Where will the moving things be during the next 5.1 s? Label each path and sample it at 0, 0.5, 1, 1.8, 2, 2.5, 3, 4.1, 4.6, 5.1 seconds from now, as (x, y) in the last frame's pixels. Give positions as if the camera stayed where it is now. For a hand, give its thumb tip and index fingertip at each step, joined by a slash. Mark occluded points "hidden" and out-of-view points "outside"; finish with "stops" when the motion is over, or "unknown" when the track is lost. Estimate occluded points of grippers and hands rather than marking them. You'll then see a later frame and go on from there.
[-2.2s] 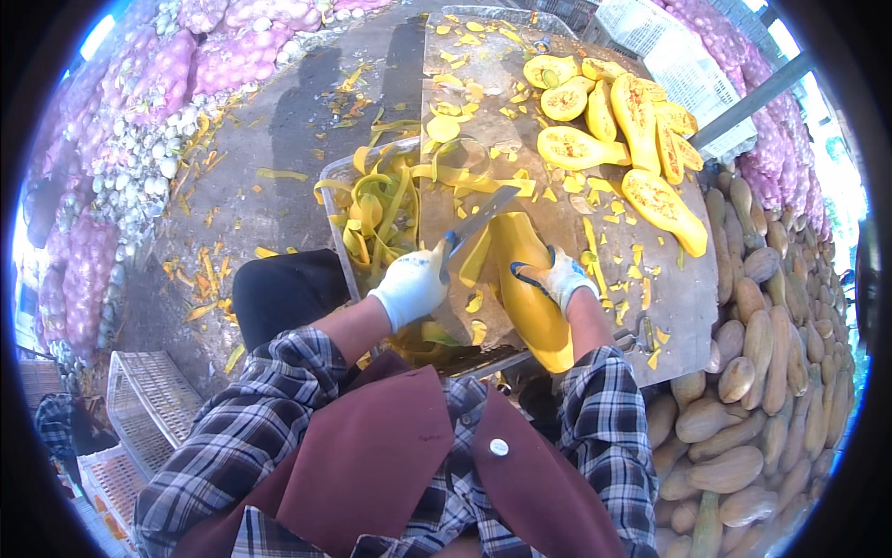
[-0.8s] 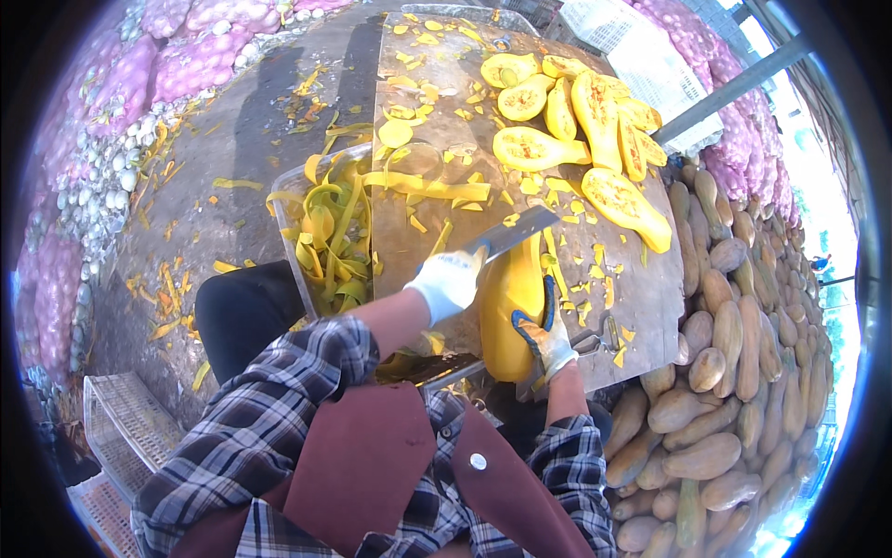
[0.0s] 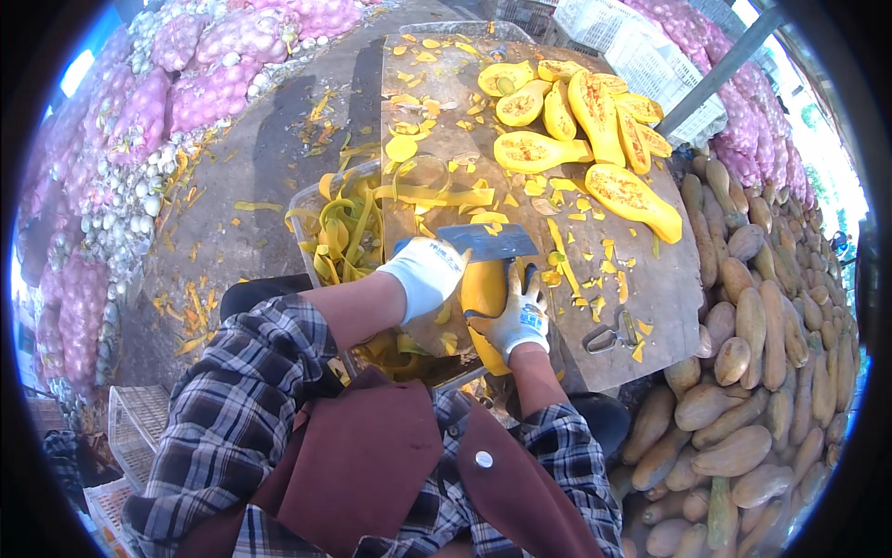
cleaver with wooden handle: (486, 243) (452, 214) (459, 231) (473, 216) (528, 215) (537, 206) (531, 175) (571, 214) (563, 222) (569, 195)
peeled yellow squash: (488, 300) (510, 290) (517, 294) (556, 263) (563, 256) (561, 255) (561, 252) (573, 284) stops
left hand: (446, 270)/(464, 250) (449, 279)/(442, 244) (478, 285)/(464, 254) (466, 278)/(462, 239) (490, 276)/(494, 242) (496, 263)/(507, 232) (513, 230)/(507, 195) (535, 255)/(541, 227) (524, 245)/(537, 226) (543, 240)/(545, 217)
right hand: (471, 319)/(514, 264) (493, 283)/(538, 252) (484, 252)/(499, 239) (559, 279)/(590, 236) (557, 270)/(587, 230) (556, 272)/(584, 229) (560, 270)/(583, 227) (562, 267)/(591, 241) stops

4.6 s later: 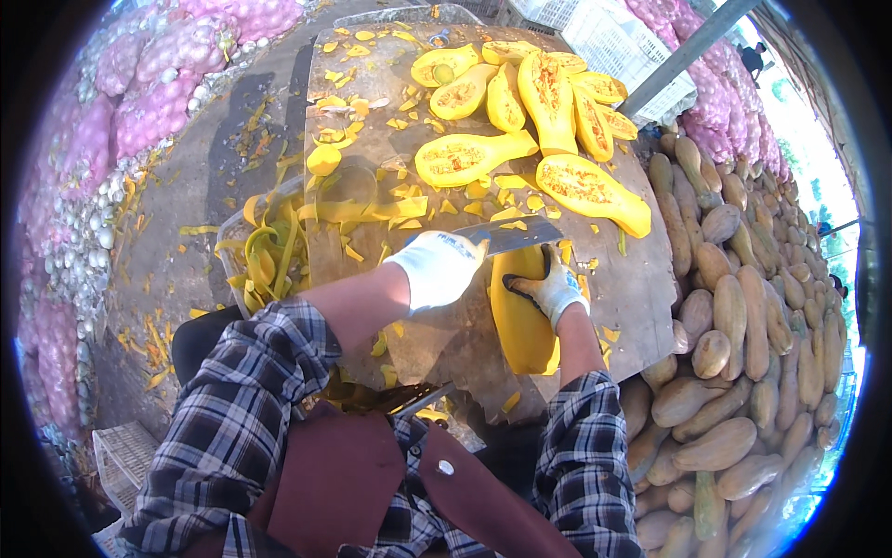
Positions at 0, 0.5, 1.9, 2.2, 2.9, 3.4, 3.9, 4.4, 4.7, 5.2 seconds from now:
cleaver with wooden handle: (507, 234) (517, 197) (489, 254) (522, 236) (548, 313) (564, 363) (584, 359) (615, 351) (624, 395) (586, 369)
peeled yellow squash: (524, 304) (523, 298) (523, 334) (541, 333) (557, 362) (562, 374) (541, 343) (552, 334) (588, 421) (588, 421)
left hand: (460, 266)/(477, 240) (489, 252)/(490, 224) (492, 307)/(488, 283) (512, 309)/(510, 272) (447, 397)/(469, 360) (455, 436)/(471, 397) (474, 412)/(474, 374) (536, 388)/(510, 362) (549, 417)/(535, 389) (513, 402)/(509, 378)
right hand: (507, 282)/(547, 246) (513, 277)/(553, 246) (531, 285)/(539, 274) (554, 308)/(554, 271) (528, 382)/(593, 323) (531, 384)/(593, 329) (587, 335)/(590, 326) (596, 337)/(597, 332) (704, 291)/(692, 269) (653, 294)/(647, 278)

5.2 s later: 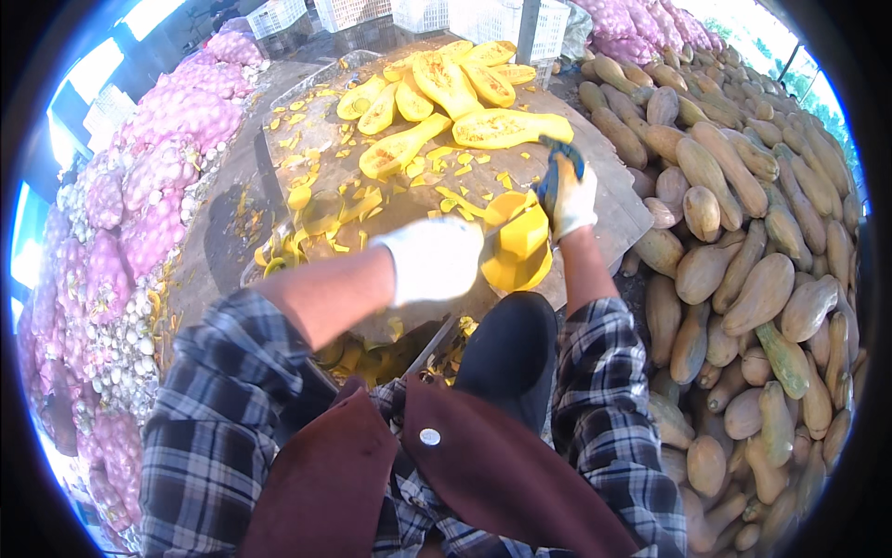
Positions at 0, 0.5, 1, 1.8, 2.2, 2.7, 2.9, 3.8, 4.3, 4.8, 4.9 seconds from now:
cleaver with wooden handle: (510, 220) hidden hidden (452, 230) (441, 240) (313, 218) (284, 214) (252, 236) (235, 249) (199, 257) (201, 258)
peeled yellow squash: (516, 243) (499, 231) (490, 234) (515, 226) (465, 262) (465, 177) (445, 101) (427, 107) stops
peeled yellow squash half: hidden hidden hidden (380, 187) (380, 187) (380, 187) (380, 187) (352, 195) (315, 160) (296, 137) (296, 137)
bunch of long squash peel strips: (340, 219) (340, 219) (340, 219) (340, 219) (340, 219) (340, 219) (340, 219) (340, 219) (340, 219) (324, 219) (317, 220)
left hand: (461, 268)/(455, 256) (470, 283)/(457, 276) (444, 264)/(440, 266) (428, 264)/(423, 258) (426, 275)/(423, 272) (314, 266)/(316, 258) (295, 256)/(298, 252) (262, 261)/(270, 262) (243, 272)/(253, 275) (211, 278)/(219, 278) (214, 276)/(222, 277)
right hand: (552, 152)/(541, 145) (493, 224)/(503, 181) (475, 197)/(481, 168) (525, 194)/(551, 175) (458, 253)/(478, 247) (469, 149)/(468, 148) (440, 108)/(453, 99) (361, 254)/(357, 204) (324, 201)/(312, 169) (324, 225)/(321, 189) (303, 220)/(304, 185)

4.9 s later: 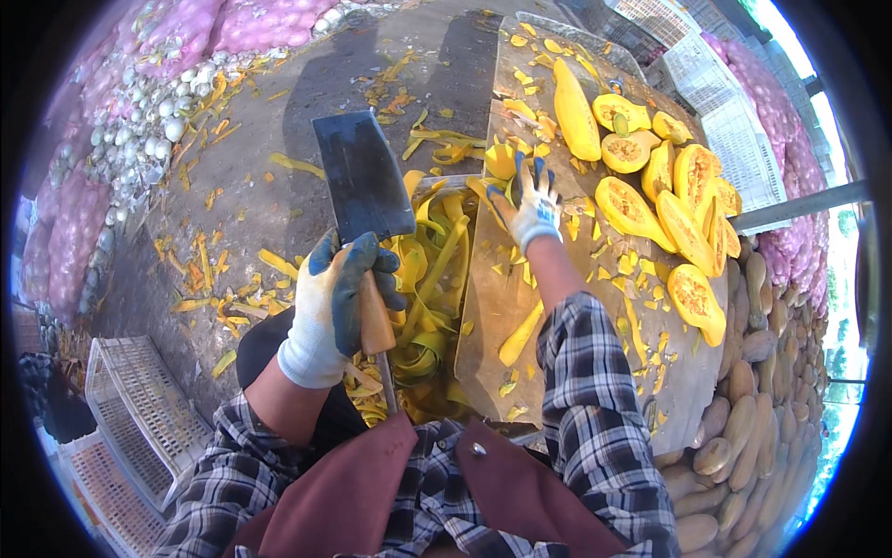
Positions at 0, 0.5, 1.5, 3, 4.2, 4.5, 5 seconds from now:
cleaver with wooden handle: (362, 177) (368, 172) (358, 182) (512, 206) (533, 268) (528, 275) (528, 275)
long tan-skinned squash: hidden hidden hidden outside (561, 557) (696, 514) (609, 385)
bunch of long squash peel strips: (493, 199) (476, 219) (441, 260) hidden hidden hidden hidden
left hand: (369, 237)/(376, 239) (376, 230)/(383, 233) (362, 235)/(376, 238) (483, 272)/(500, 237) (557, 345)/(573, 323) (667, 469)/(653, 461) (618, 366)/(626, 350)
right hand: (490, 198)/(521, 159) (482, 246)/(494, 213) (411, 333)/(402, 302) (403, 516)/(401, 514) (552, 553)/(572, 557) (669, 515)/(701, 515) (586, 426)/(643, 414)

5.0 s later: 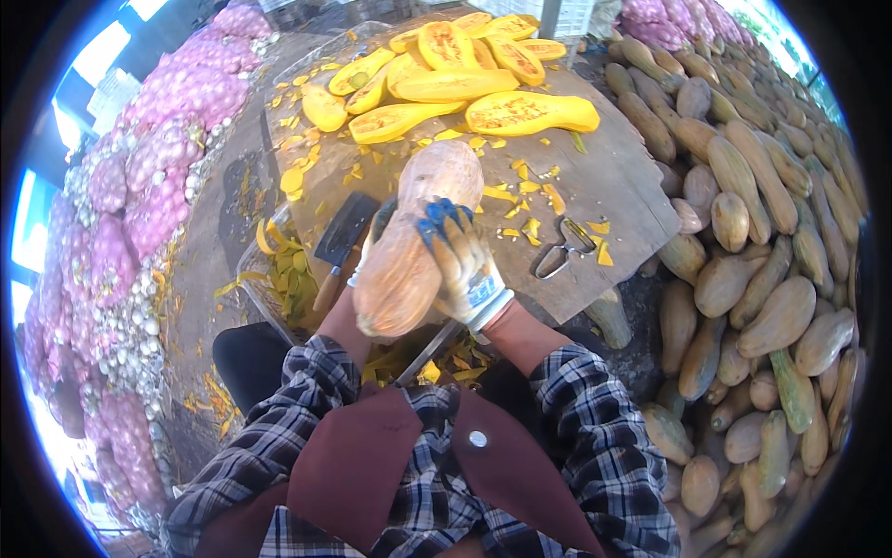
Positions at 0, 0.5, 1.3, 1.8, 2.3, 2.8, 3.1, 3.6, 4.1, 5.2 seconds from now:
cleaver with wooden handle: (347, 229) (347, 229) (347, 229) (350, 230) (352, 233) (422, 220) (445, 230) (450, 148) (454, 236) (441, 200)
long tan-skinned squash: (420, 237) (443, 202) (438, 196) (448, 203) (452, 199) (472, 231) (467, 228) (465, 231) (465, 231) (456, 232)
metal vegetable peeler: (562, 250) (562, 234) (449, 315) (526, 232) (499, 244) stops
left hand: (390, 218)/(416, 202) (428, 218)/(418, 210) (428, 296)/(429, 275) (348, 288)/(327, 269) (342, 293)/(329, 280) (407, 292)/(394, 276) (418, 299)/(406, 280) (418, 205)/(412, 204) (421, 306)/(411, 285) (408, 262)/(398, 244)
right hand: (426, 284)/(424, 227) (521, 262)/(551, 231) (449, 302)/(446, 292) (526, 250)/(526, 246) (431, 250)/(490, 202) (448, 287)/(505, 241) (447, 288)/(502, 245) (434, 294)/(494, 248) (444, 294)/(501, 250) (438, 294)/(493, 244)

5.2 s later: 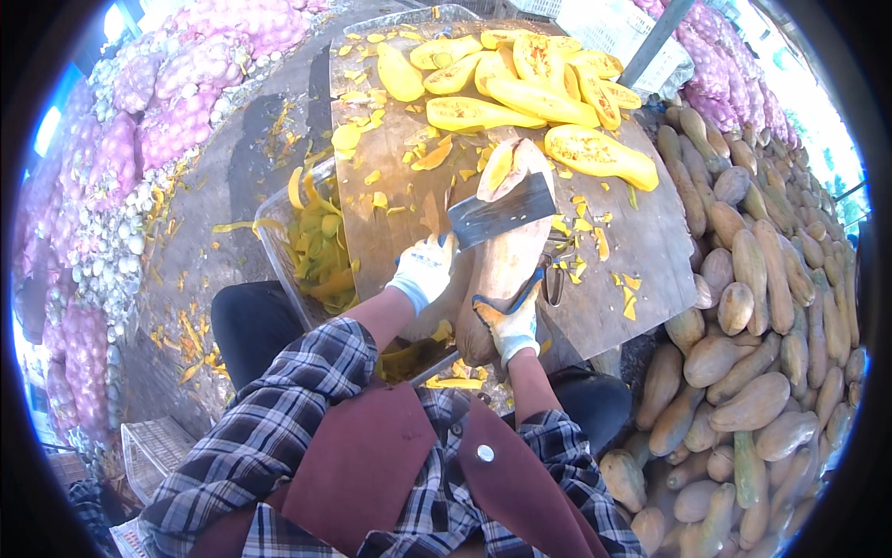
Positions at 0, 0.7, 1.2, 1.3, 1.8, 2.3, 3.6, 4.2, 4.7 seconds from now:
cleaver with wooden handle: (502, 212) (510, 209) (489, 210) (491, 208) (510, 200) (467, 110) (466, 181) (439, 148) (408, 147)
long tan-skinned squash: (507, 248) (506, 248) (505, 249) (507, 250) (507, 246) (500, 238) (505, 234) stops
left hand: (454, 263)/(448, 242) (458, 272)/(452, 248) (445, 264)/(438, 240) (449, 266)/(444, 246) (467, 253)/(463, 235) (453, 166)/(446, 165) (447, 260)/(435, 248) (444, 222)/(436, 213) (404, 215)/(395, 205)
right hand: (476, 304)/(539, 271) (472, 307)/(537, 273) (471, 308)/(537, 275) (473, 307)/(538, 273) (476, 300)/(540, 267) (472, 310)/(532, 275) (518, 312)/(568, 259) stops

